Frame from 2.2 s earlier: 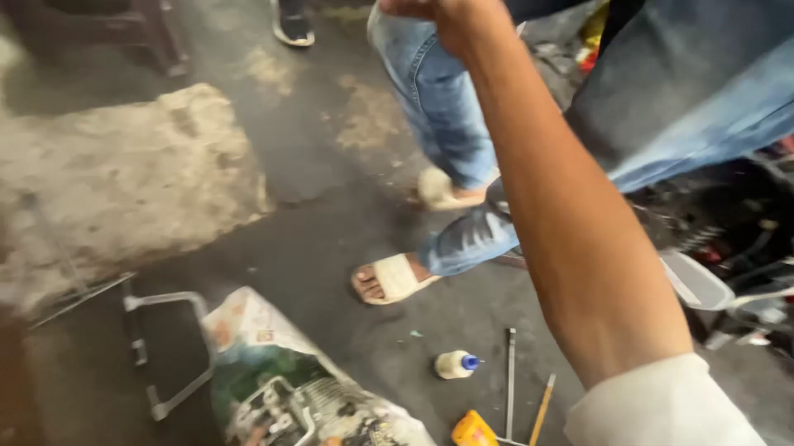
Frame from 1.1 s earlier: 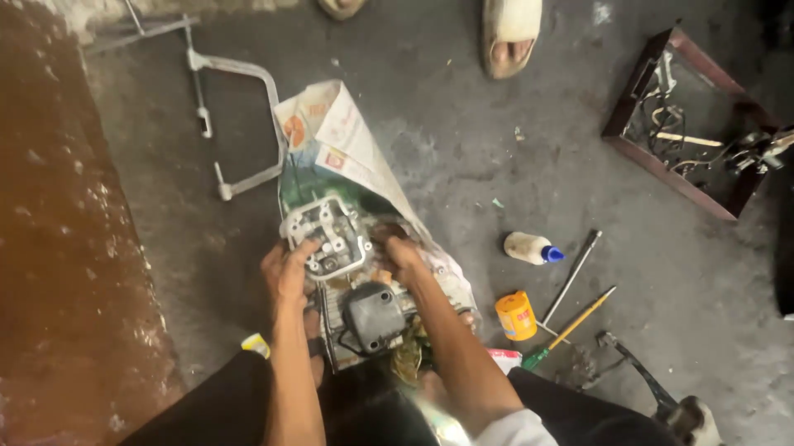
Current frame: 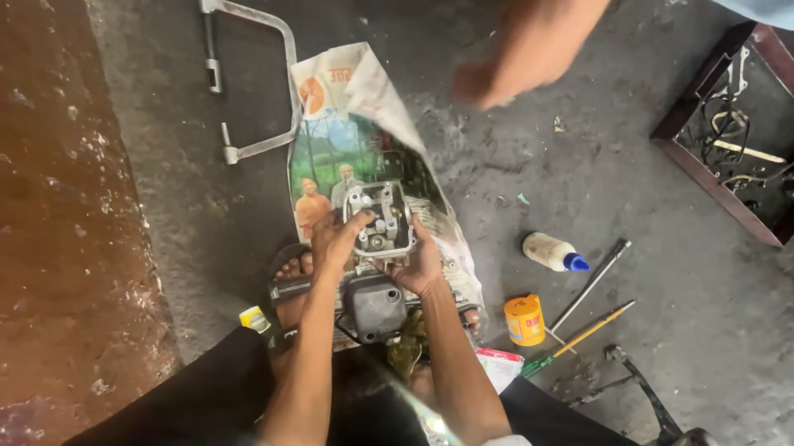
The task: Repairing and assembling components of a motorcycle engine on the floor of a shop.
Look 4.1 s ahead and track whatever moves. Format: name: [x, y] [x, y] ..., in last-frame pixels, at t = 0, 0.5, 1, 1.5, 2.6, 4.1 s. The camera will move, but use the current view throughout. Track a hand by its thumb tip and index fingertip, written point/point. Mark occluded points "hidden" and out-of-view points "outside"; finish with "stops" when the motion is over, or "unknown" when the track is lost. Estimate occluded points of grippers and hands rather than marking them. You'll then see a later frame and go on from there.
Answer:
silver cylinder head: [378, 219] [374, 222] [374, 201] [366, 200] [377, 199] [382, 190]
left hand: [368, 215]/[363, 211] [366, 214]/[357, 215] [359, 227]/[350, 206] [360, 232]/[348, 210] [370, 228]/[338, 204] [371, 224]/[342, 193]
right hand: [415, 216]/[384, 219] [414, 220]/[380, 226] [373, 242]/[377, 220] [365, 235]/[373, 220] [381, 225]/[399, 214] [383, 224]/[396, 216]

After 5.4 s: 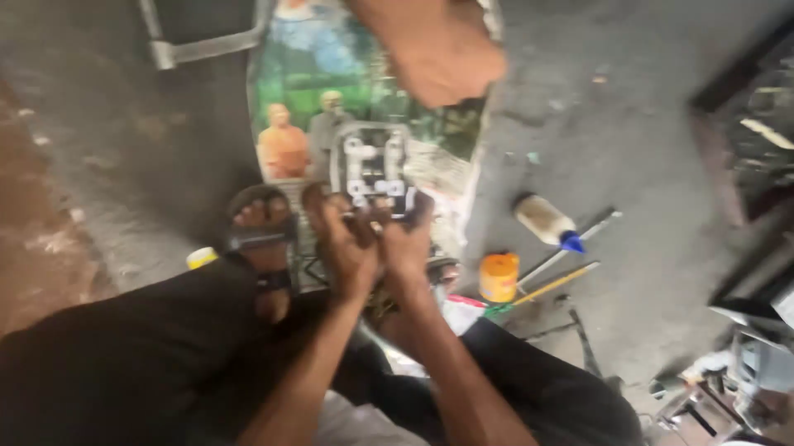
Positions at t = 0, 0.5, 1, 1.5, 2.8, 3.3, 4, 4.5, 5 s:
silver cylinder head: [373, 170] [387, 173] [401, 191] [392, 183] [395, 206] [390, 210] [357, 229] stops
yellow-green rag: [395, 328] [395, 328] [395, 328] [395, 328] [395, 328] [395, 328] [442, 331] [558, 391] [446, 365]
coiled valve spring: hidden hidden hidden hidden hidden hidden [467, 250] [479, 283] [494, 323]
left hand: [375, 222]/[352, 214] [380, 221]/[362, 214] [396, 210]/[358, 174] [430, 187]/[362, 166] [383, 202]/[455, 189] [370, 207]/[443, 194] [427, 342]/[436, 317] [512, 360]/[511, 340] [485, 307]/[492, 317]
right hand: [389, 218]/[416, 201] [399, 219]/[422, 202] [461, 249]/[470, 235] [462, 282]/[449, 278] [463, 210]/[421, 202] [451, 220]/[423, 214] [504, 296]/[515, 283] [521, 371]/[518, 356] [520, 398]/[529, 388]

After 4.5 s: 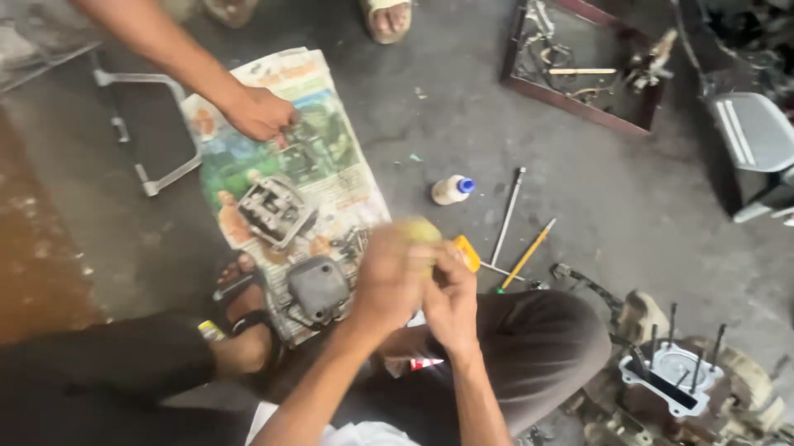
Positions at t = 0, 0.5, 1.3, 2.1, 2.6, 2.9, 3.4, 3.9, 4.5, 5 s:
yellow-green rag: [419, 235] [370, 271] [386, 301] [362, 323] [410, 397] [400, 376] [384, 342] [377, 329] [362, 316] [347, 308]
coiled valve spring: [418, 241] [433, 269] hidden hidden [311, 237] [319, 220] stops
left hand: [399, 240]/[400, 231] [390, 227]/[406, 240] [372, 242]/[392, 246] [360, 267]/[370, 279] [406, 343]/[395, 343] [397, 321]/[388, 318] [369, 295]/[363, 299] [350, 286]/[356, 287] [345, 270]/[342, 268] [360, 303]/[351, 295]
right hand: [423, 260]/[420, 251] [427, 280]/[431, 270] [417, 313]/[404, 300] [371, 284]/[372, 277] [291, 251]/[292, 229] [317, 236]/[314, 216] [346, 228]/[352, 214] [380, 336]/[367, 324] [374, 330]/[360, 309] [399, 312]/[388, 295]

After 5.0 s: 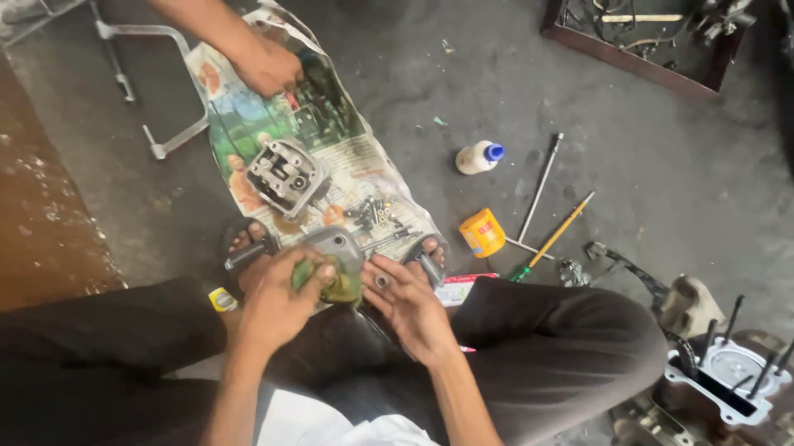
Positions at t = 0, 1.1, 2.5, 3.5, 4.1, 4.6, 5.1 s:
yellow-green rag: [328, 280] [365, 312] [357, 256] [473, 316] [485, 328] [445, 307] [429, 313]
left hand: [337, 278]/[328, 269] [368, 291]/[367, 281] [342, 256]/[342, 250] [368, 273]/[372, 268] [386, 291]/[390, 282] [365, 279]/[364, 264] [362, 282]/[356, 263]
right hand: [381, 287]/[370, 267] [378, 292]/[375, 281] [387, 238]/[389, 240] [382, 300]/[378, 298] [389, 304]/[382, 299] [407, 289]/[399, 277] [410, 270]/[404, 265]

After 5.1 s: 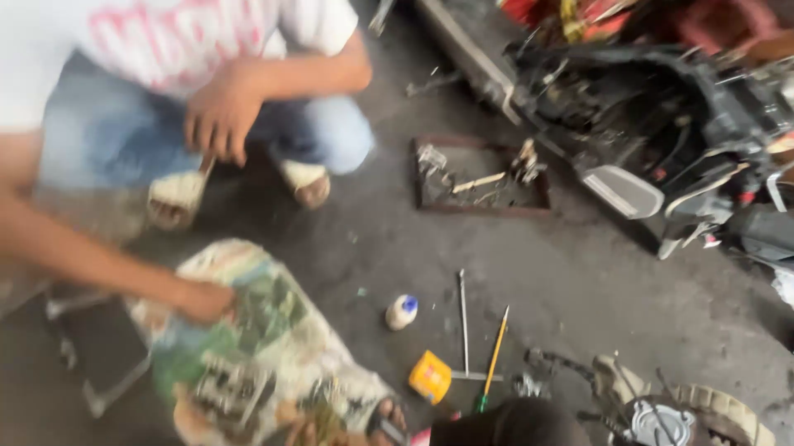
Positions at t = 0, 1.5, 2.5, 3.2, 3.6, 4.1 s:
yellow-green rag: [320, 427] [281, 382] stops
small round metal spring retainer: hidden [326, 395] [344, 392] [314, 400] [315, 403] [325, 399]
left hand: [302, 433]/[297, 415] [319, 396]/[318, 391] [336, 401]/[335, 388] [309, 398]/[317, 394] [308, 406]/[309, 397] [315, 404]/[323, 388]
right hand: [339, 405]/[335, 401] [367, 378]/[349, 367] [347, 395]/[356, 384] [361, 413]/[350, 401] [358, 424]/[347, 411] [367, 402]/[353, 387]

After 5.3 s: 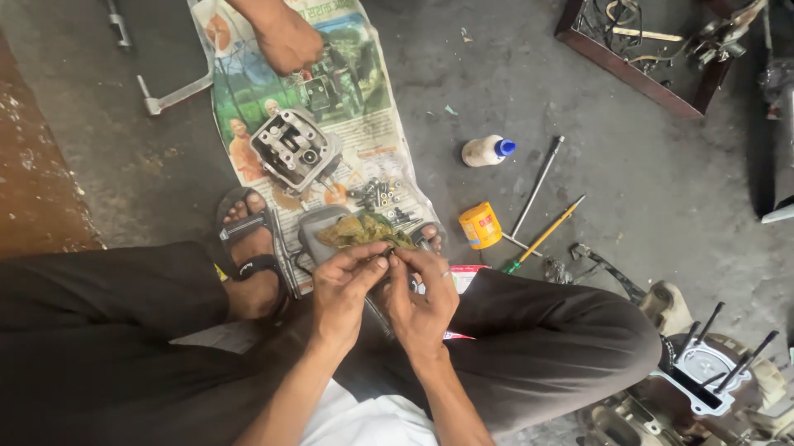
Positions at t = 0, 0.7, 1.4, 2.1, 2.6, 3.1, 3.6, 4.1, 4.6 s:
silver cylinder head: [295, 149] [295, 149] [318, 188] [296, 197] [297, 197] [305, 195] [308, 200] [315, 201] [323, 201]
coiled valve spring: [309, 156] [309, 156] [339, 205] [316, 216] [316, 219] hidden hidden hidden hidden
small round metal spring retainer: [388, 253] [361, 227] [339, 207] [310, 216] hidden hidden hidden hidden hidden
left hand: [381, 264]/[382, 246] [370, 254]/[372, 242] [320, 234]/[286, 230] [312, 224]/[260, 225] [302, 225]/[255, 231] [311, 225]/[278, 220] [312, 230]/[281, 222] [316, 230]/[282, 223] [328, 235]/[296, 229]
right hand: [397, 259]/[403, 251] [376, 249]/[378, 243] [338, 206]/[342, 198] [323, 207]/[336, 182] [316, 220]/[329, 188] [323, 220]/[337, 191] [321, 225]/[335, 197] [326, 228]/[342, 202] [333, 230]/[350, 207]

